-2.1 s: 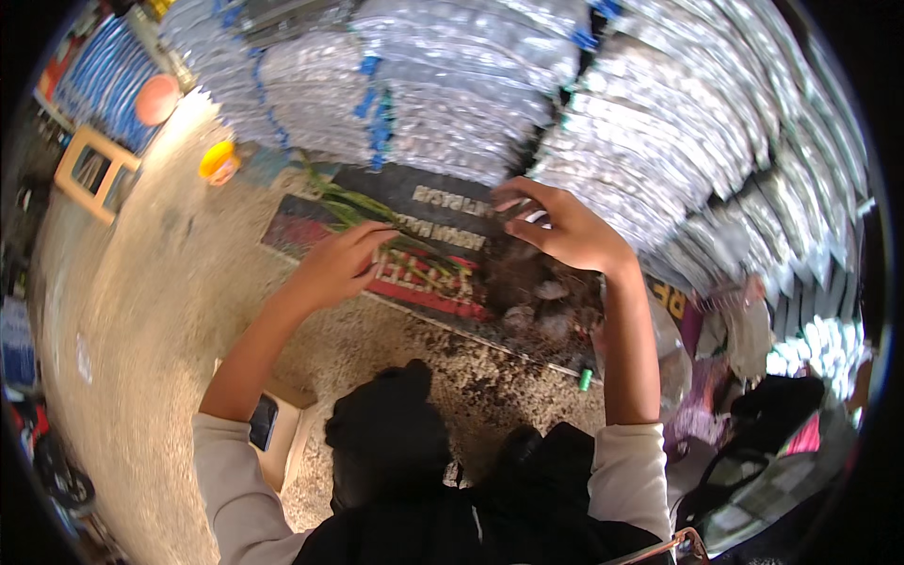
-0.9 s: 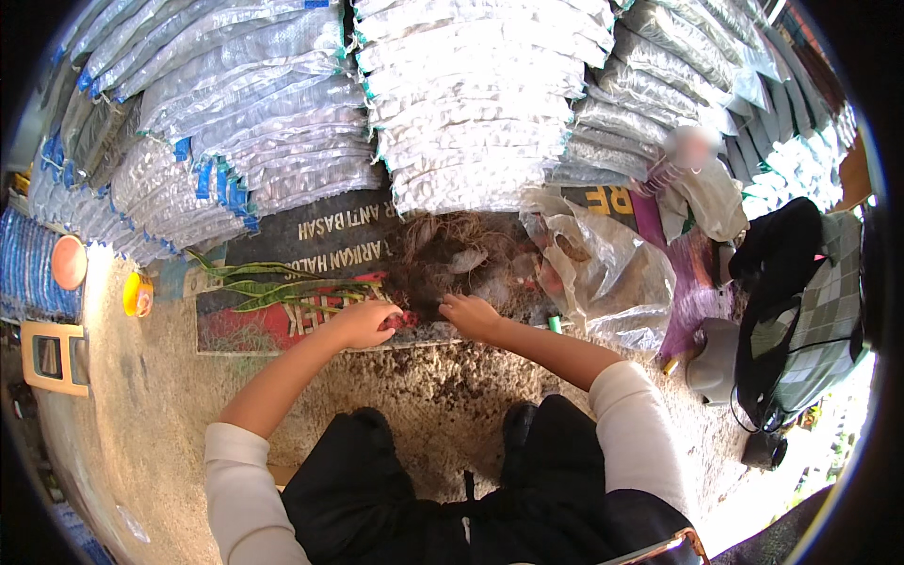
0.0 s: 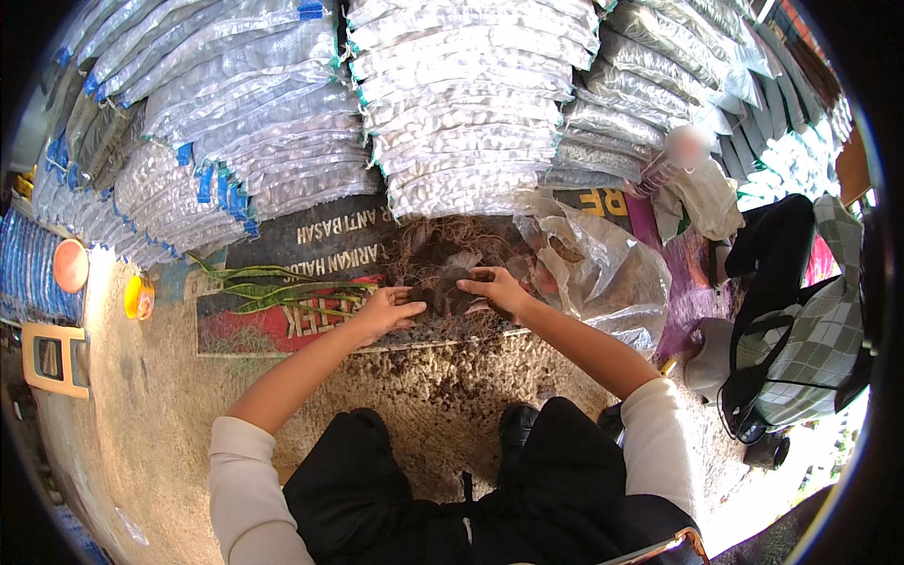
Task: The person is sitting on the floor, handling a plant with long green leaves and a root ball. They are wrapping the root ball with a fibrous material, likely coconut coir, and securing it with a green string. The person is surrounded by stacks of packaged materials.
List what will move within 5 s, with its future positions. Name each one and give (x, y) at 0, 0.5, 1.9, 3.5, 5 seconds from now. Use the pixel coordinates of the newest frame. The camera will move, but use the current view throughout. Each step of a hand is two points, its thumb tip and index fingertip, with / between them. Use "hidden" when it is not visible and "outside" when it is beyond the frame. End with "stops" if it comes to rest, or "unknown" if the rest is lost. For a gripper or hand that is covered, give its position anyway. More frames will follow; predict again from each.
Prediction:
dark soil ball: (444, 297) hidden (415, 295) (489, 304) (466, 295)
left hand: (426, 303)/(407, 288) (402, 292)/(384, 282) (422, 302)/(400, 285) (463, 283)/(503, 274) (439, 269)/(474, 261)
right hand: (459, 281)/(470, 271) (484, 236)/(484, 236) (439, 299)/(436, 293) (526, 293)/(533, 261) (463, 337)/(464, 285)

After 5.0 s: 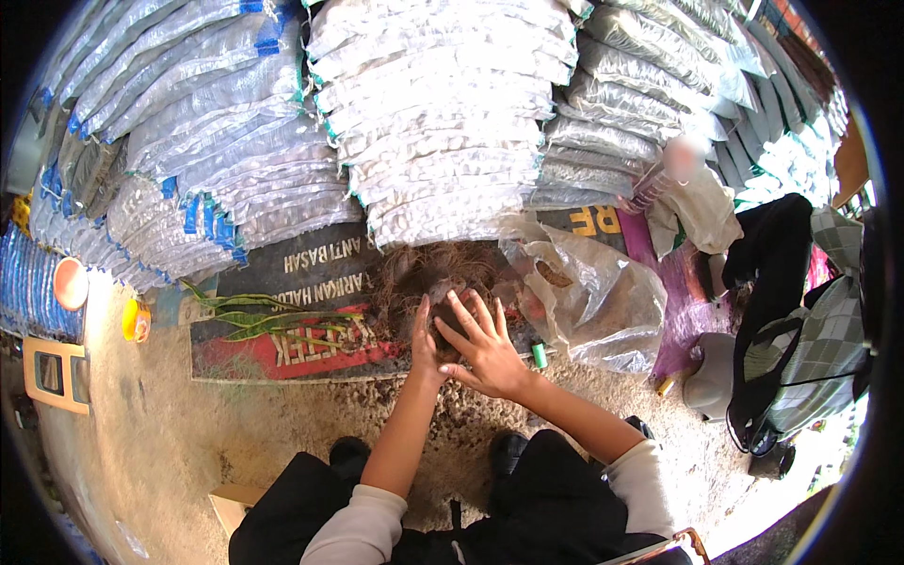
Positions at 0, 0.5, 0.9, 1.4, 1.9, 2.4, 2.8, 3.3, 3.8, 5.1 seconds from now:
dark soil ball: (446, 328) (451, 329) (455, 327) (465, 315) (465, 318) (459, 317) (459, 318) (464, 315) stops
left hand: (419, 301)/(456, 291) (424, 301)/(459, 291) (426, 307)/(464, 293) (443, 299)/(460, 282) (458, 306)/(455, 284) (462, 309)/(449, 288) (466, 313)/(450, 292) (470, 314)/(453, 292) (476, 314)/(460, 290) (478, 318)/(456, 292)
right hand: (442, 371)/(443, 318) (449, 353)/(453, 304) (452, 349)/(456, 299) (479, 329)/(481, 296) (489, 323)/(493, 291) (485, 326)/(482, 307) (489, 327)/(488, 315) (498, 326)/(498, 315) (505, 326)/(505, 313) (504, 331)/(498, 315)

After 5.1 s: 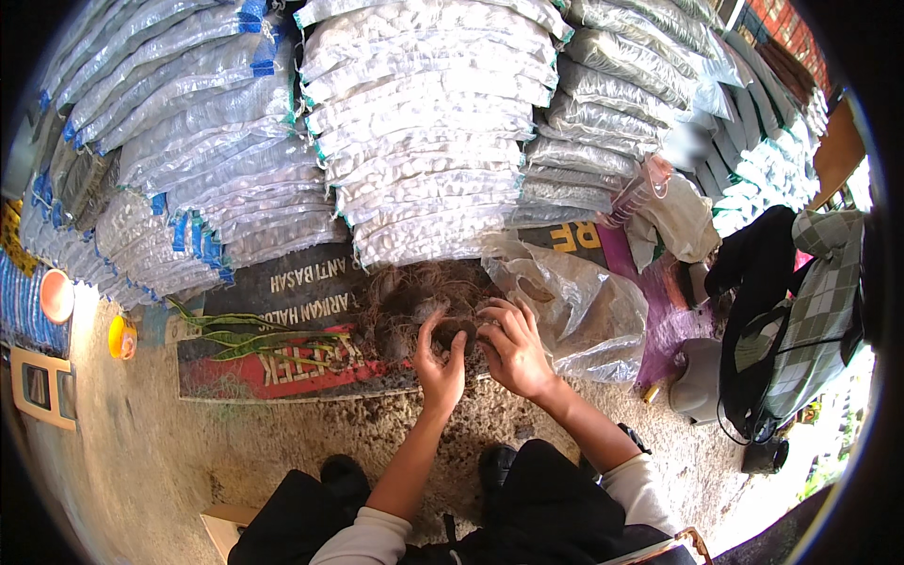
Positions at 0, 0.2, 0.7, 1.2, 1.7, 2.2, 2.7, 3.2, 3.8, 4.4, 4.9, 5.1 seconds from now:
dark soil ball: (452, 335) (448, 336) (406, 336) (415, 346) (436, 351) (437, 353) (440, 344) (435, 355) (464, 338) (454, 342) (450, 353) (447, 359)
left hand: (463, 333)/(440, 310) (457, 332)/(437, 312) (402, 325)/(384, 315) (384, 328)/(420, 314) (405, 330)/(439, 314) (414, 329)/(440, 306) (419, 315)/(446, 294) (403, 325)/(446, 304) (450, 330)/(457, 316) (463, 340)/(450, 323) (406, 334)/(454, 316) (405, 327)/(455, 320)
right hand: (488, 346)/(482, 331) (489, 346)/(480, 328) (566, 288)/(570, 284) (539, 251)/(551, 222) (439, 379)/(443, 324) (442, 381)/(448, 323) (437, 375)/(441, 323) (434, 399)/(430, 345) (484, 336)/(488, 323) (474, 352)/(478, 324) (469, 366)/(478, 336) (469, 377)/(458, 334)

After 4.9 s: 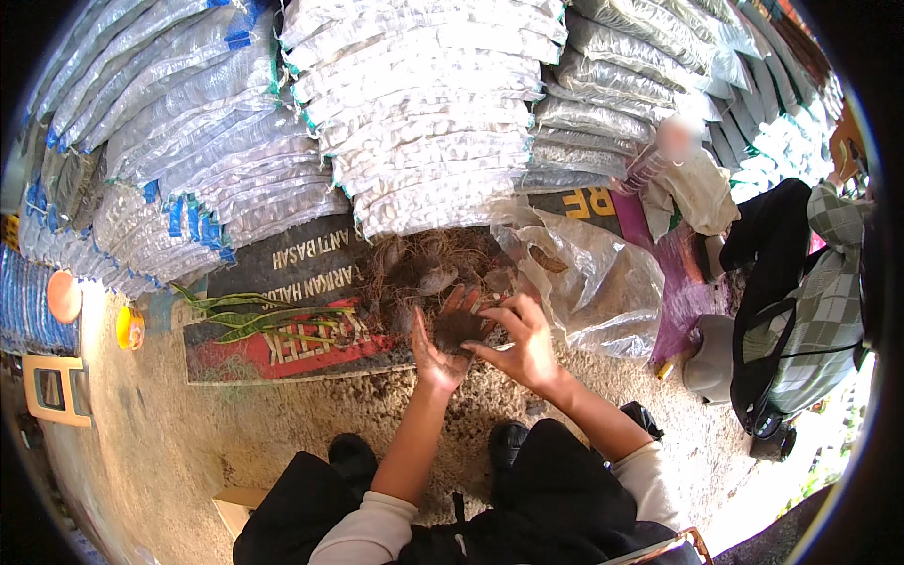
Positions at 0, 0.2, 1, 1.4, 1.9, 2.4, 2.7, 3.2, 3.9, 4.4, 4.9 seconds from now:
dark soil ball: (458, 329) (454, 335) (450, 349) (442, 332) (423, 351) (451, 348) (453, 349) (452, 348) (453, 339) (474, 328) (465, 309)
left hand: (411, 309)/(461, 289) (410, 302)/(463, 293) (416, 314)/(457, 314) (412, 305)/(452, 306) (393, 326)/(422, 326) (416, 317)/(452, 320) (418, 312)/(458, 315) (428, 323)/(460, 318) (425, 312)/(460, 306) (439, 302)/(467, 293) (477, 315)/(444, 310)
right hand: (478, 343)/(487, 311) (477, 355)/(466, 310) (462, 364)/(454, 325) (456, 385)/(454, 330) (457, 374)/(450, 337) (457, 366)/(454, 331) (452, 371)/(450, 332) (462, 364)/(461, 320) (459, 372)/(458, 327) (478, 340)/(483, 311) (481, 309)/(483, 294)

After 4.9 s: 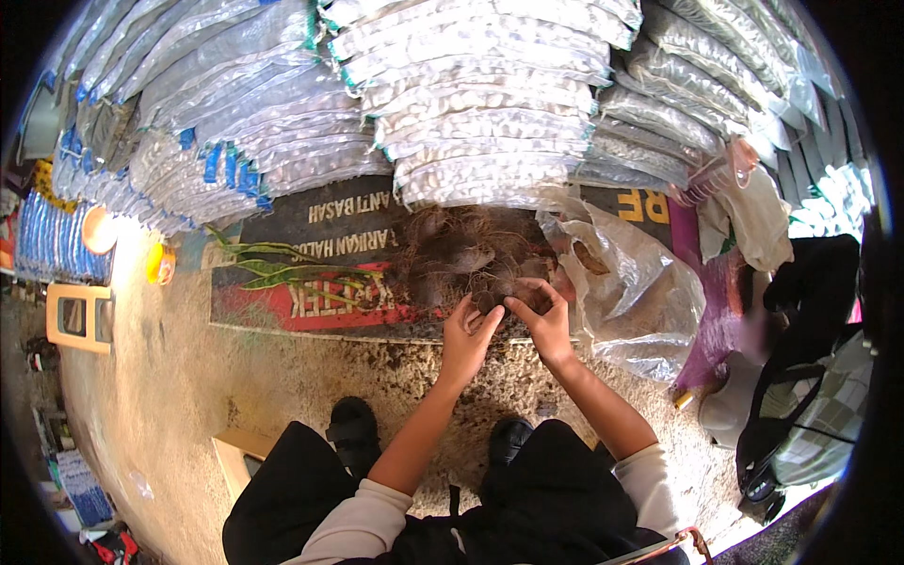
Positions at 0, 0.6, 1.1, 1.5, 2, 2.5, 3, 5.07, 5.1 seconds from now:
dark soil ball: (493, 297) (470, 291) (452, 287) (441, 275) (308, 209) (284, 335) (306, 359) (400, 242) (413, 241)
long green snake plant leaf: (299, 274) (299, 274) (299, 274) (299, 274) (299, 274) (299, 274) (299, 274) (531, 63) (545, 50)
left hand: (503, 306)/(471, 292) (460, 298)/(441, 285) (455, 295)/(445, 283) (444, 284)/(432, 265) (295, 211)/(315, 187) (256, 318)/(280, 305) (289, 346)/(310, 332) (359, 174)/(420, 179) (379, 187)/(439, 195)
right hand: (509, 300)/(515, 284) (483, 293)/(484, 277) (462, 287)/(459, 266) (445, 265)/(446, 253) (315, 208)/(314, 177) (289, 330)/(271, 318) (301, 378)/(297, 350) (494, 245)/(499, 235) (508, 237)/(514, 228)

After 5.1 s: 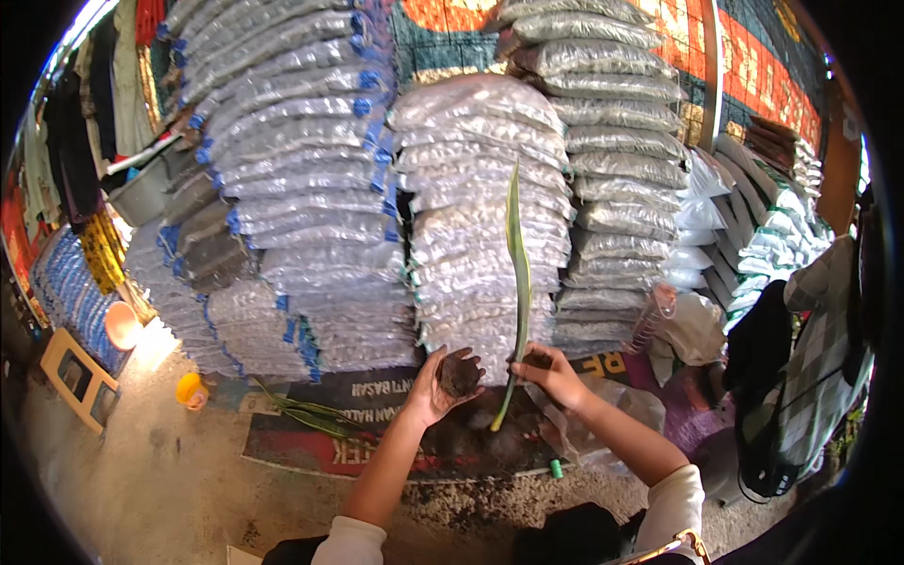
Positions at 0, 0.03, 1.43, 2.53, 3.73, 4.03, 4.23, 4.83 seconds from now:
dark soil ball: (458, 376) (465, 375) (523, 414) (454, 457) (459, 450) stops
long green snake plant leaf: (518, 282) (524, 275) (469, 327) (433, 415) (436, 411) (437, 410) stops
left hand: (440, 339)/(468, 344) (449, 346)/(477, 352) (522, 412)/(521, 391) (445, 438)/(453, 442) (449, 434)/(456, 434) (450, 434)/(457, 431) (452, 434)/(459, 430) (458, 433)/(465, 434)
right hand: (509, 365)/(511, 361) (515, 359)/(517, 356) (517, 424)/(525, 398) (485, 474)/(482, 453) (510, 413)/(514, 404) (533, 387)/(535, 381) (534, 386)/(536, 382) (505, 422)/(511, 401)

